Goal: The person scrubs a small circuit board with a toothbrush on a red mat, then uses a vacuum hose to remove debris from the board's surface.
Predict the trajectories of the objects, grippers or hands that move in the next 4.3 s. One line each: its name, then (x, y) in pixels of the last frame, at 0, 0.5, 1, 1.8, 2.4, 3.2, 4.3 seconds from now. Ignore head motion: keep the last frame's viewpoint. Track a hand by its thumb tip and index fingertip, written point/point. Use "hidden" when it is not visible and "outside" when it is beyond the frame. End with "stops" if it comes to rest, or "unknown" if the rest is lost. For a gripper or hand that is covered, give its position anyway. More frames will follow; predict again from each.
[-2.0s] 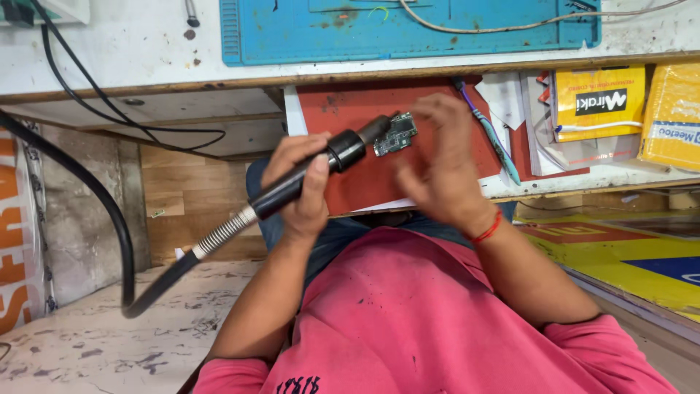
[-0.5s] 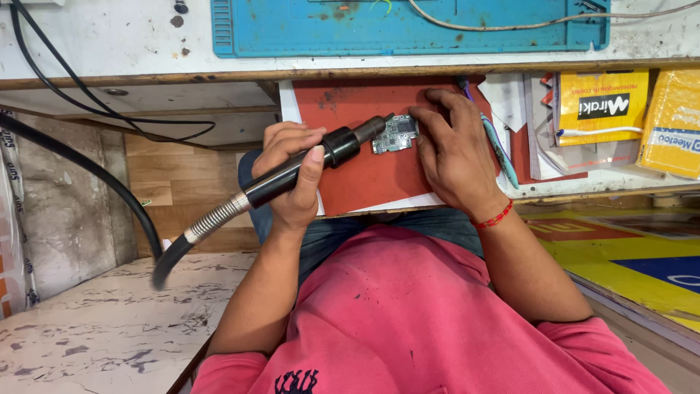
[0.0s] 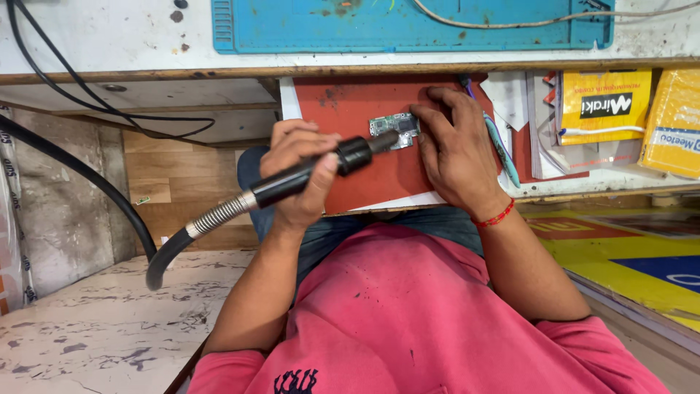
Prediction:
left hand: (337, 157)/(334, 145) (333, 158)/(330, 147) (321, 147)/(318, 139) (328, 161)/(323, 152) (336, 158)/(331, 147) (322, 149)/(321, 137) (311, 158)/(312, 151)
right hand: (423, 135)/(416, 105) (423, 129)/(410, 101) (415, 137)/(405, 110) (414, 137)/(408, 117) (427, 132)/(414, 105) (420, 135)/(415, 106) (425, 146)/(414, 117)

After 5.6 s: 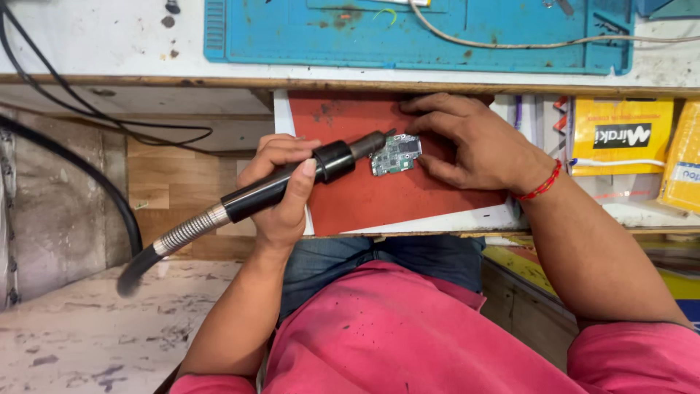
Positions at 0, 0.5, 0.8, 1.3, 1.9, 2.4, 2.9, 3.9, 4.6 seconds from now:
black hot air gun with hose: (295, 181) (299, 191) (292, 189) (287, 174) (313, 194) (302, 192) (290, 186) (284, 182) (295, 190)
left hand: (319, 173)/(315, 165) (326, 181)/(321, 172) (312, 166)/(306, 159) (316, 162)/(307, 153) (332, 179)/(322, 164) (328, 177)/(317, 165) (314, 168)/(308, 159) (312, 172)/(308, 163) (316, 174)/(312, 166)
right hand: (425, 164)/(410, 133) (423, 160)/(409, 131) (422, 159)/(408, 129) (422, 154)/(408, 124) (420, 154)/(409, 125) (419, 154)/(409, 125) (418, 154)/(407, 126) (416, 153)/(406, 124) (410, 153)/(400, 126)

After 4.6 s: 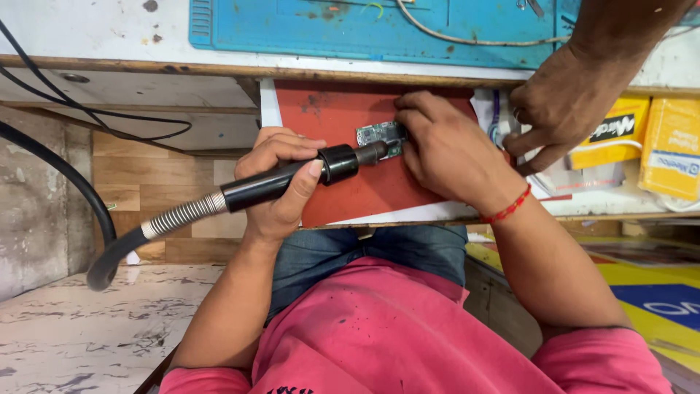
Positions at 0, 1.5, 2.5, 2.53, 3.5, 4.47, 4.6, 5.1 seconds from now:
black hot air gun with hose: (295, 178) (275, 195) (298, 183) (296, 179) (291, 170) (289, 180) (290, 182) (278, 175)
small green circuit board: (382, 139) (372, 186) (390, 150) (391, 150) (396, 144) (384, 147) stops
left hand: (317, 163)/(312, 154) (291, 177)/(293, 177) (315, 163)/(312, 159) (316, 163)/(313, 159) (318, 156)/(313, 150) (318, 167)/(312, 161) (312, 160)/(306, 153) (307, 162)/(299, 154)
right hand: (408, 143)/(398, 116) (397, 191)/(404, 169) (413, 155)/(406, 129) (414, 154)/(406, 127) (422, 152)/(408, 122) (415, 154)/(399, 123) stops

